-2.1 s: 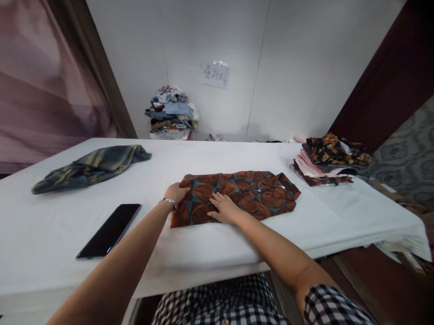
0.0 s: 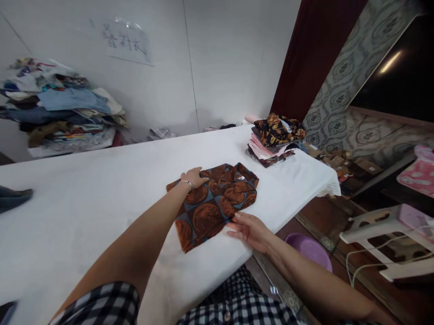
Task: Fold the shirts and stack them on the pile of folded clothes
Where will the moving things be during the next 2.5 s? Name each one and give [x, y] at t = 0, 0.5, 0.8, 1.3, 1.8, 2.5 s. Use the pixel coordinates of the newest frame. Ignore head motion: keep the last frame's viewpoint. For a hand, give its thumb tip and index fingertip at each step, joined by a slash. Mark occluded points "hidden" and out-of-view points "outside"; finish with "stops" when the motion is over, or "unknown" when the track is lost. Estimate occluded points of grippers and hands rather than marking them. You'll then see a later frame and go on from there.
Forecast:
brown and blue patterned shirt: [214, 202] [214, 203] [206, 174] [200, 219] stops
left hand: [208, 179]/[202, 169] [210, 176]/[208, 177] [189, 144]/[190, 147] [171, 251]/[176, 254] [174, 218]/[172, 218] [174, 222]/[166, 218]
right hand: [234, 215]/[234, 215] [221, 210]/[224, 210] [229, 177]/[228, 171] [236, 228]/[228, 229] [231, 206]/[230, 191] [232, 214]/[231, 196]

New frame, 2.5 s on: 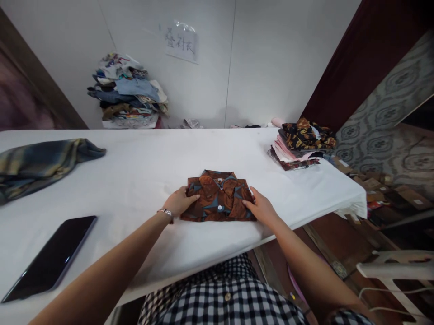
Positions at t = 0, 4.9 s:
brown and blue patterned shirt: [219, 198] [312, 134]
left hand: [198, 195]/[191, 191] [203, 211]/[205, 212]
right hand: [246, 202]/[248, 186] [216, 206]/[207, 199]

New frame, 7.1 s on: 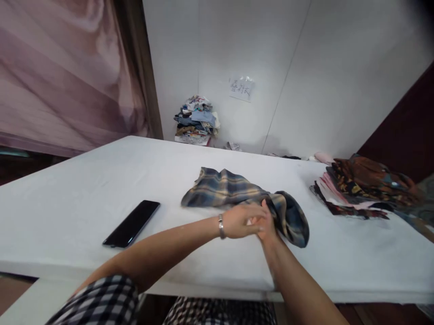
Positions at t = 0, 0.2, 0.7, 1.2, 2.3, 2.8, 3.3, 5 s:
blue and yellow plaid shirt: [241, 194] [247, 198] [238, 188] [233, 203] [243, 188] [236, 191] [237, 195] [252, 196]
left hand: [262, 230]/[269, 221] [234, 209]/[240, 197] [189, 154]/[192, 154] [196, 175]/[193, 172] unknown
right hand: [261, 200]/[251, 199] [262, 198]/[256, 195] [281, 198]/[280, 196] [295, 193]/[290, 195] [308, 196]/[313, 188] [258, 213]/[255, 197] [268, 212]/[260, 212] [322, 177]/[320, 177]

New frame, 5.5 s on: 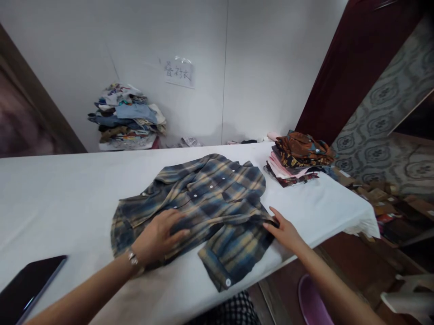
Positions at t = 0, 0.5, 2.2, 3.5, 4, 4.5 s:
blue and yellow plaid shirt: [203, 203] [203, 199] [196, 214] [192, 226] [192, 214] [193, 207]
left hand: [187, 229]/[187, 217] [149, 246]/[161, 242] [146, 285]/[161, 272] [155, 190]/[146, 188] [152, 163]/[149, 159] [169, 257]/[171, 241]
right hand: [266, 223]/[268, 207] [305, 198]/[305, 187] [283, 196]/[285, 200] [218, 176]/[220, 172] [228, 155]/[228, 150] [242, 198]/[244, 188]

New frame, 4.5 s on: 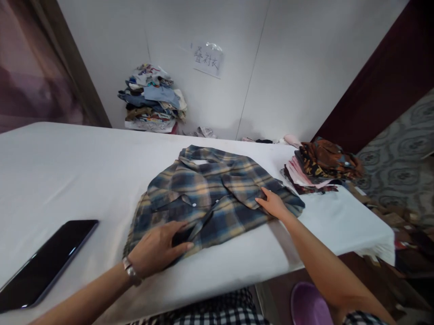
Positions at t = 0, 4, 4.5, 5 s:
blue and yellow plaid shirt: [210, 197] hidden [204, 198] [214, 205]
right hand: [257, 198]/[259, 187] [317, 211]/[310, 206] [304, 208]/[300, 206] [265, 193]/[268, 192]

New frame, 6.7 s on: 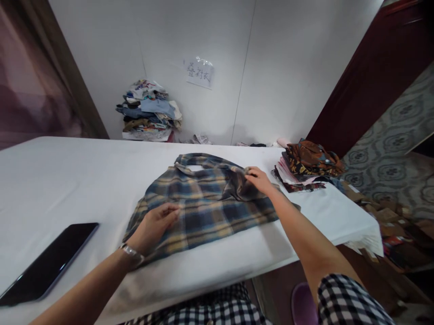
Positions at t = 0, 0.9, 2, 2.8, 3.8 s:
blue and yellow plaid shirt: [207, 203] [211, 203] [206, 205] [209, 205] [204, 212]
left hand: [181, 213]/[180, 218] [183, 197]/[183, 197] unknown
right hand: [247, 179]/[247, 181] [273, 208]/[265, 205] [271, 217]/[261, 215] [244, 194]/[242, 187] [222, 159]/[222, 160]

